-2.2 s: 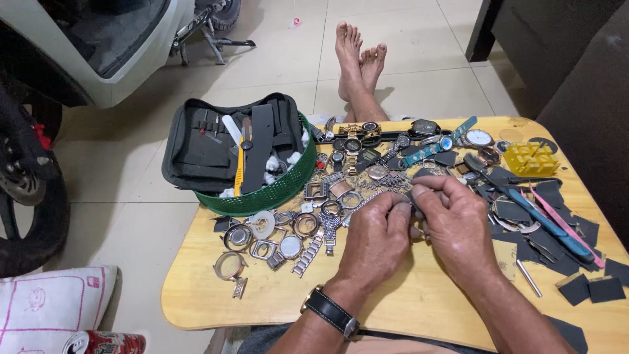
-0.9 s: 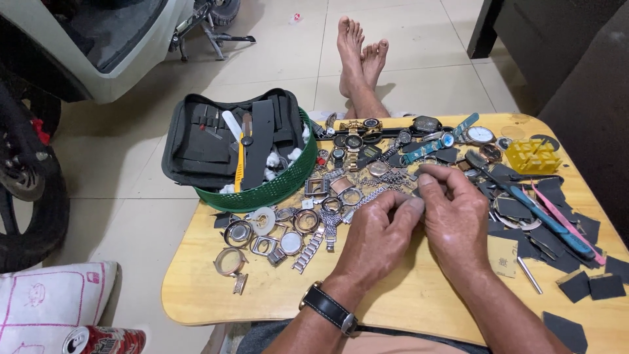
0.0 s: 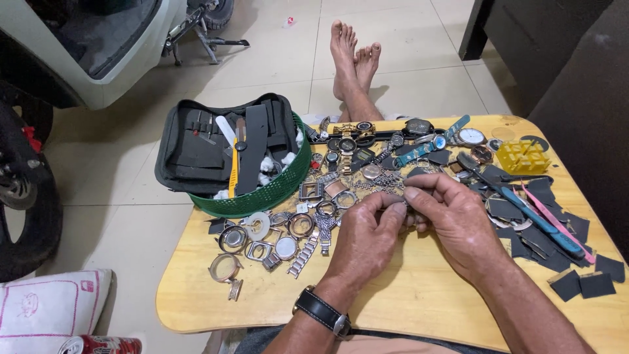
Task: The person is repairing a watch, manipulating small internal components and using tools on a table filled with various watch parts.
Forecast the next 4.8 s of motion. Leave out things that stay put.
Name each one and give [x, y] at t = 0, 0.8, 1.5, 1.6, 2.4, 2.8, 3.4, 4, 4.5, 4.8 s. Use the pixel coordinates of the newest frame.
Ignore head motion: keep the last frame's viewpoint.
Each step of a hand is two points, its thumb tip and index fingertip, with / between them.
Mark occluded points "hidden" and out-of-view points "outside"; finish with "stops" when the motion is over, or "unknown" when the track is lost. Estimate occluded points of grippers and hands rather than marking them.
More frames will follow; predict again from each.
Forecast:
small folded piece of dark sandpaper: [410, 202] [404, 196] [406, 196] [406, 196] [411, 191] [408, 195] [411, 191] [399, 201] [419, 194] [420, 193]
left hand: [402, 208]/[411, 209] [395, 205]/[406, 204] [397, 207]/[406, 203] [397, 207]/[406, 205] [403, 203]/[408, 198] [399, 199]/[407, 203] [409, 205]/[414, 207] [399, 210]/[410, 206] [413, 214]/[419, 210] [410, 210]/[415, 211]
right hand: [407, 191]/[408, 183] [401, 190]/[401, 185] [402, 178]/[406, 183] [403, 177]/[407, 180] [416, 175]/[413, 180] [411, 182]/[408, 184] [411, 179]/[410, 183] [402, 187]/[410, 185] [421, 180]/[425, 184] [426, 180]/[430, 174]

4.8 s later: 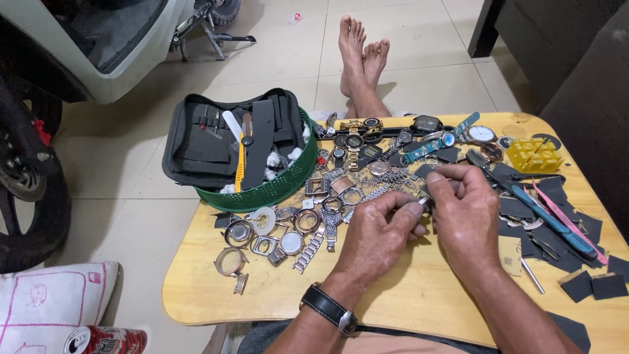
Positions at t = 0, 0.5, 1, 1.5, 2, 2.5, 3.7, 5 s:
small folded piece of dark sandpaper: [429, 191] [428, 192] [423, 191] [424, 193] [423, 195] [418, 193] stops
left hand: [418, 208]/[424, 208] [416, 207]/[424, 211] [414, 203]/[422, 207] [413, 204]/[420, 211] [416, 204]/[423, 209] [410, 200]/[418, 203] [406, 201]/[416, 205] [402, 200]/[414, 204]
right hand: [435, 178]/[439, 172] [437, 181]/[438, 174] [440, 177]/[437, 175] [435, 179]/[438, 174] [431, 177]/[433, 174] [425, 182]/[426, 178] [424, 183]/[433, 178] [423, 185]/[425, 176]

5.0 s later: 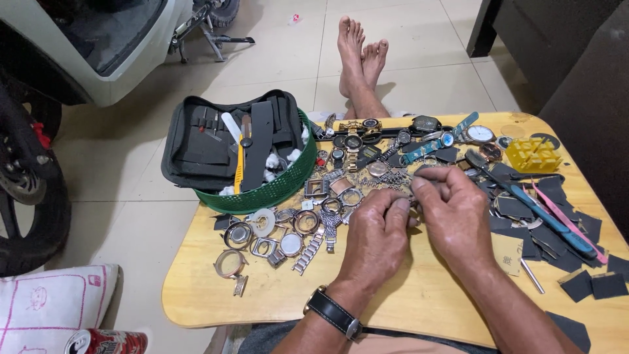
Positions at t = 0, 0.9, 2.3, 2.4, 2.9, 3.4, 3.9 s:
small silver metal watch case: [411, 203] [410, 202] [403, 196] [402, 196] stops
left hand: [399, 200]/[412, 204] [401, 200]/[413, 204] [391, 198]/[406, 202] [391, 197]/[406, 200] [390, 197]/[405, 196] stops
right hand: [421, 184]/[423, 175] [421, 183]/[423, 173] [419, 181]/[419, 174] [415, 181]/[420, 173] [414, 189]/[413, 183] [412, 191]/[408, 187] [421, 189]/[418, 174]

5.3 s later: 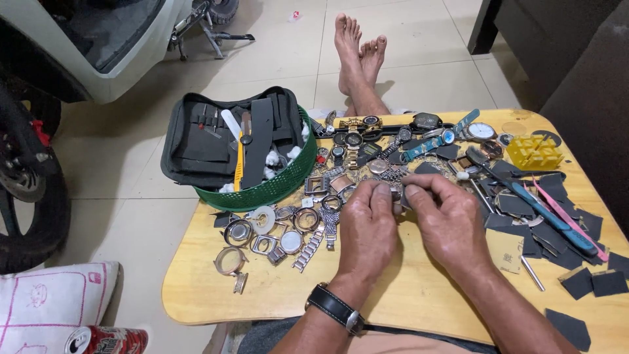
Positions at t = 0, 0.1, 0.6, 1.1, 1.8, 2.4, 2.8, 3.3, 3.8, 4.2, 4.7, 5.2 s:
small silver metal watch case: [395, 192] [395, 191] [403, 196] [408, 197] [413, 200] [408, 199] [415, 199] [412, 198] [408, 193] stops
small folded piece of dark sandpaper: [406, 197] [410, 190] [408, 190] [413, 190] [414, 189] [412, 192] [417, 188] [414, 190] stops
left hand: [383, 188]/[399, 193] [383, 187]/[400, 195] [397, 190]/[410, 194] [404, 198]/[416, 199] [409, 205]/[417, 200] [401, 200]/[409, 194] [408, 204]/[415, 198] [407, 196]/[412, 195] [402, 196]/[413, 200] [397, 199]/[409, 197] [395, 198]/[407, 198] [401, 197]/[412, 200]
right hand: [413, 194]/[403, 183] [419, 185]/[412, 173] [418, 185]/[406, 177] [421, 179]/[422, 178] [421, 179]/[424, 178] [419, 185]/[422, 181] [426, 177]/[428, 173] [417, 178]/[419, 176] [419, 182]/[422, 177] [416, 187]/[419, 182] [417, 186]/[420, 181] [422, 186]/[424, 180]

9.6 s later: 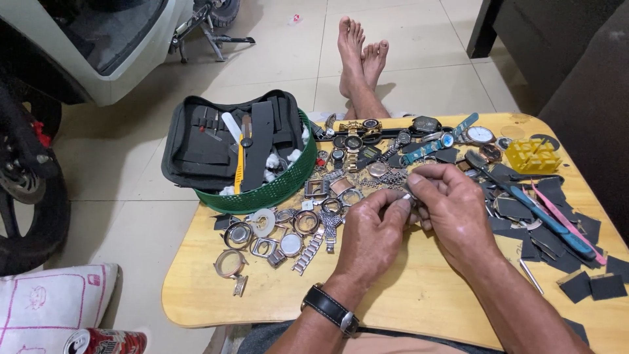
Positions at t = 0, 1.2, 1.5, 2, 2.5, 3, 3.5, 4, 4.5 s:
small folded piece of dark sandpaper: [413, 191] [412, 196] [413, 193] [414, 188] [407, 187] [399, 188] [410, 185] [411, 185] [409, 191]
right hand: [413, 178]/[415, 171] [412, 183]/[415, 171] [413, 177]/[419, 172] [411, 173]/[413, 169] [407, 175]/[404, 168] [402, 178]/[399, 176] [412, 170]/[412, 168] [413, 169]/[415, 173] [407, 177]/[417, 179]

